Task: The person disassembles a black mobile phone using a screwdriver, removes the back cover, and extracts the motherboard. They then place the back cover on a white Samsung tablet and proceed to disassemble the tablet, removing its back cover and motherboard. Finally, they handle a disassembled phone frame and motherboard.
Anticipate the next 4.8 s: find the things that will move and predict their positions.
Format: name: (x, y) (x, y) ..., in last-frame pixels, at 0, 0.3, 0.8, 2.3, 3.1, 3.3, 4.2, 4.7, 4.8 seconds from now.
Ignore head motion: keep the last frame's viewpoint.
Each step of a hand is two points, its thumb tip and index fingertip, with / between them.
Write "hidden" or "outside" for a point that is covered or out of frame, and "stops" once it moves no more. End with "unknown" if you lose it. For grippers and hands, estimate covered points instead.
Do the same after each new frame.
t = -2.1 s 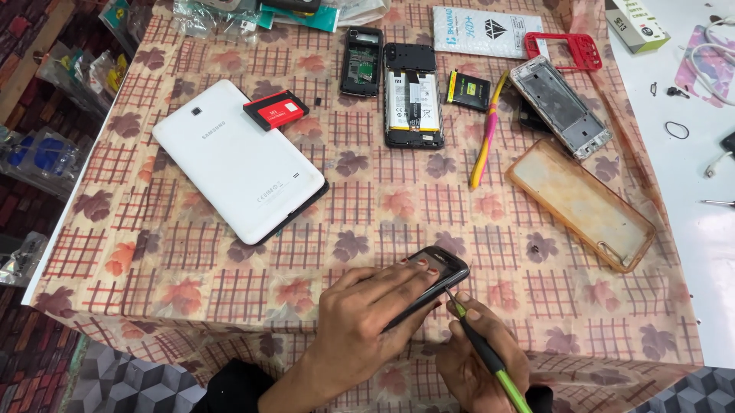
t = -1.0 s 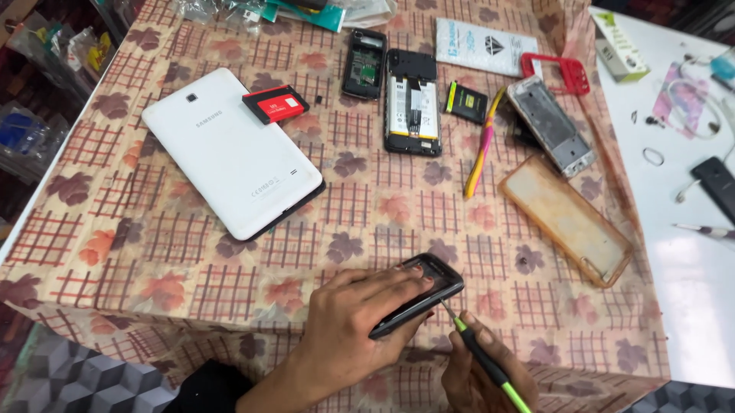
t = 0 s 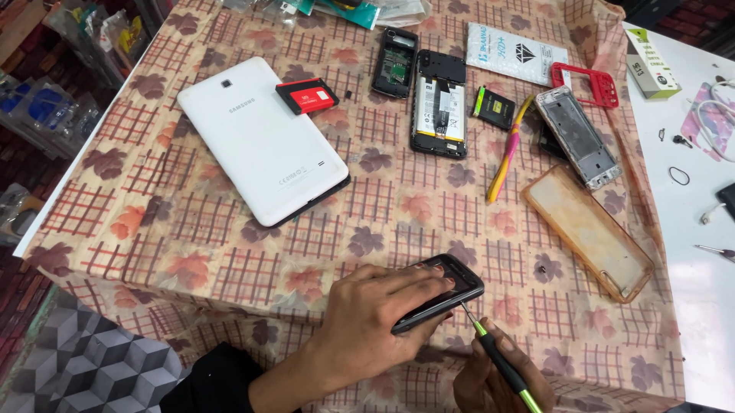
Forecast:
black mobile phone: (440, 293) (439, 292) (439, 291) (437, 286) (422, 279) (424, 278) (423, 279) (443, 300) (450, 293)
green and black screwdriver: (503, 366) (504, 364) (504, 362) (514, 359) (508, 371) (502, 364) (504, 358) (523, 373) (488, 378)
left hand: (443, 319)/(444, 289) (445, 320)/(443, 290) (444, 319)/(444, 290) (441, 306)/(437, 282) (415, 298)/(424, 272) (422, 297)/(429, 272) (421, 294)/(425, 277) (447, 313)/(438, 293) (436, 295)/(441, 288)
right hand: (485, 343)/(482, 342) (481, 344)/(482, 342) (485, 336)/(497, 332) (490, 331)/(515, 327) (489, 342)/(513, 339) (485, 341)/(509, 337) (493, 329)/(506, 325) (545, 351)/(546, 315) (512, 365)/(485, 329)

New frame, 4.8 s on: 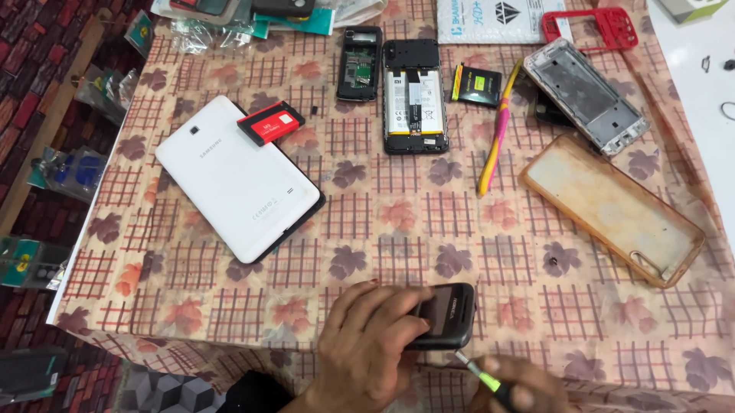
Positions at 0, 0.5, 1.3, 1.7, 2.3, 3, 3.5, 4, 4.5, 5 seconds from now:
black mobile phone: (427, 317) (438, 332) (422, 327) (336, 319) (304, 314) (329, 282) (198, 248) (225, 231) (164, 226) (140, 223)
green and black screwdriver: (503, 392) (520, 403) (587, 393) (557, 371) (544, 326) (498, 316) (500, 326) (501, 332) (521, 342) (508, 336)
left hand: (415, 318)/(413, 313) (412, 329)/(456, 311) (423, 334)/(437, 307) (291, 287)/(331, 270) (232, 259)/(286, 285) (259, 249)/(300, 249) (172, 289)/(135, 268) (201, 261)/(176, 245) (183, 257)/(161, 242) (202, 241)/(169, 222)
right hand: (529, 377)/(495, 338) (532, 388)/(542, 375) (553, 379)/(567, 375) (520, 348)/(538, 355) (522, 310)/(530, 306) (463, 316)/(556, 295) (466, 317)/(553, 323) (472, 314)/(550, 319) (485, 323)/(586, 341) (474, 317)/(564, 325)

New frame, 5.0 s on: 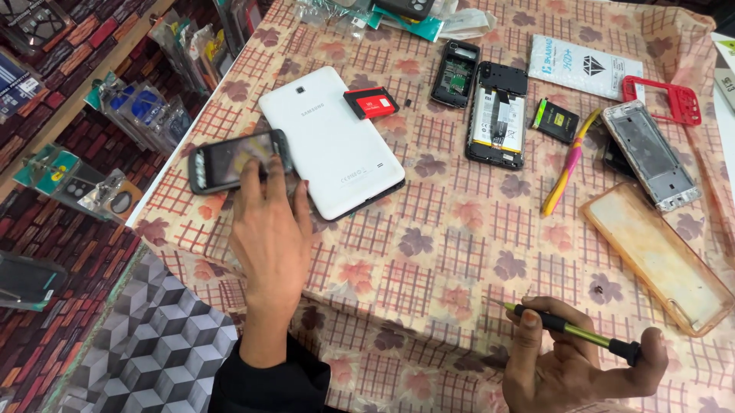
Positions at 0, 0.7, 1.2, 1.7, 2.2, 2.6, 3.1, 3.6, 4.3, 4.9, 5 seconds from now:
black mobile phone: (239, 162) (224, 158) stops
green and black screwdriver: (568, 329) (564, 330) (600, 374) (624, 364) (615, 364) (604, 359) (605, 359) (602, 360) (592, 353) (583, 352) (585, 351)
white Samsung tablet back cover: (332, 142) (338, 143) (438, 224) (457, 240) (453, 210) (447, 210) (447, 196) (388, 183) (263, 114) (355, 128) (363, 127)
Samsung tablet body with battery: (334, 148) (339, 146) (438, 228) (456, 245) (459, 253) (453, 245) stops
blue tablet motherboard: hidden hidden hidden hidden (510, 290) (482, 222) stops
red phone battery: (371, 103) (371, 103) (447, 137) (432, 126) stops
left hand: (301, 186)/(278, 163) (355, 212)/(342, 173) (436, 311)/(438, 264) (464, 335)/(468, 287) (452, 309)/(467, 274) (431, 300)/(446, 252) (419, 262)/(421, 220) (338, 229)/(327, 195) (257, 183)/(228, 140) (291, 191)/(285, 139) (291, 195)/(288, 140)
right hand: (532, 310)/(632, 324) (528, 311)/(631, 329) (605, 374)/(566, 363) (615, 355)/(705, 360) (610, 354)/(705, 371) (594, 346)/(689, 362) (593, 348)/(683, 363) (602, 351)/(698, 369) (597, 341)/(673, 348) (569, 335)/(566, 342) (571, 331)/(557, 343)

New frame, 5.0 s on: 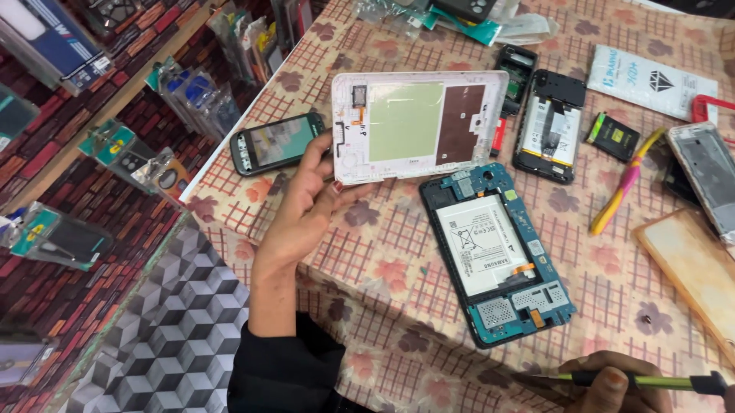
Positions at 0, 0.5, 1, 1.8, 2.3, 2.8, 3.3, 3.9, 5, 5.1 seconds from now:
green and black screwdriver: (626, 380) (623, 377) (621, 376) (622, 376) (617, 373) (614, 370) (615, 371) (614, 371) (614, 375) (617, 378)
white Samsung tablet back cover: (418, 125) (423, 127) (429, 132) (383, 115) (357, 95) (363, 106) stops
left hand: (338, 186)/(340, 131) (334, 190)/(348, 137) (336, 193)/(350, 137) (309, 172)/(308, 127) (316, 164)/(298, 120) (336, 271)/(348, 251) (361, 281)/(367, 262) (376, 273)/(377, 260) (371, 312)/(384, 302) (400, 310)/(410, 311)
right hand: (614, 357)/(594, 367) (610, 352)/(592, 366) (608, 353)/(589, 367) (608, 352)/(591, 363) (602, 348)/(589, 360) (599, 348)/(586, 365) (598, 345)/(584, 364) (595, 345)/(581, 364) (594, 346)/(584, 354) (587, 340)/(572, 347)

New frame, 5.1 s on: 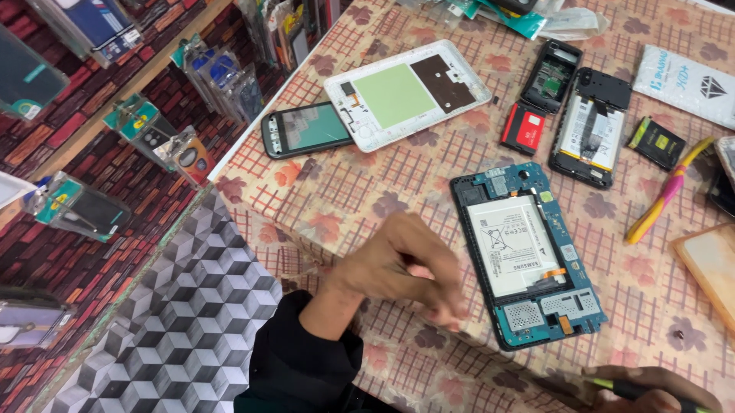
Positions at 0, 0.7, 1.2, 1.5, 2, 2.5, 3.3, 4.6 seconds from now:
green and black screwdriver: (655, 397) (669, 403) (662, 406) (660, 404) (654, 403) (723, 404) (712, 399) (671, 376)
Samsung tablet body with battery: (526, 255) (526, 255) (526, 255) (526, 255) (526, 255) (540, 266) (503, 259) (503, 259)
blue tablet motherboard: (560, 235) (560, 235) (560, 235) (560, 235) (560, 235) (592, 255) (537, 259) (467, 156)
left hand: (443, 306)/(454, 308) (474, 295)/(476, 285) (481, 286)/(484, 274) (485, 277)/(489, 274) (518, 319)/(511, 295) (540, 375)/(552, 308) (458, 344)/(492, 290) (441, 319)/(429, 286)
right hand: (625, 355)/(606, 361) (639, 378)/(628, 379) (631, 375)/(620, 381) (627, 376)/(621, 379) (620, 372)/(615, 380) (667, 387)/outside (647, 378)/outside (641, 357)/(646, 358)

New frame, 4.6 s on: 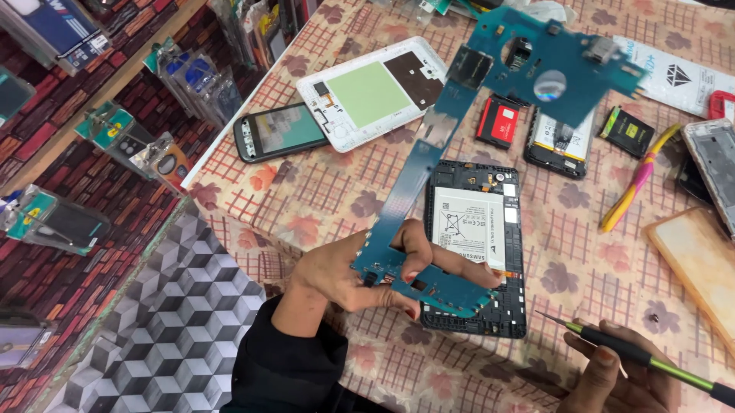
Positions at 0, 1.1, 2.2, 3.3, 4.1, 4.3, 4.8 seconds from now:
green and black screwdriver: (637, 354) (637, 361) (668, 291) (724, 349) stops
blue tablet motherboard: (432, 147) (391, 153) (602, 247) (517, 217) (528, 218) (524, 215) (423, 136)
yellow and pink toothbrush: (640, 178) (640, 178) (640, 178) (576, 257) (570, 261) (653, 178) (591, 273)
left hand: (415, 312)/(400, 279) (400, 229)/(428, 184) (465, 296)/(498, 264) (463, 312)/(468, 252) (457, 312)/(464, 262) (457, 309)/(467, 261) (389, 217)/(371, 173)
right hand: (610, 337)/(615, 338) (595, 340)/(601, 338) (621, 302)/(643, 249) (620, 273)/(599, 252) (617, 281)/(593, 258) (688, 214)/(684, 185) (627, 285)/(602, 268)

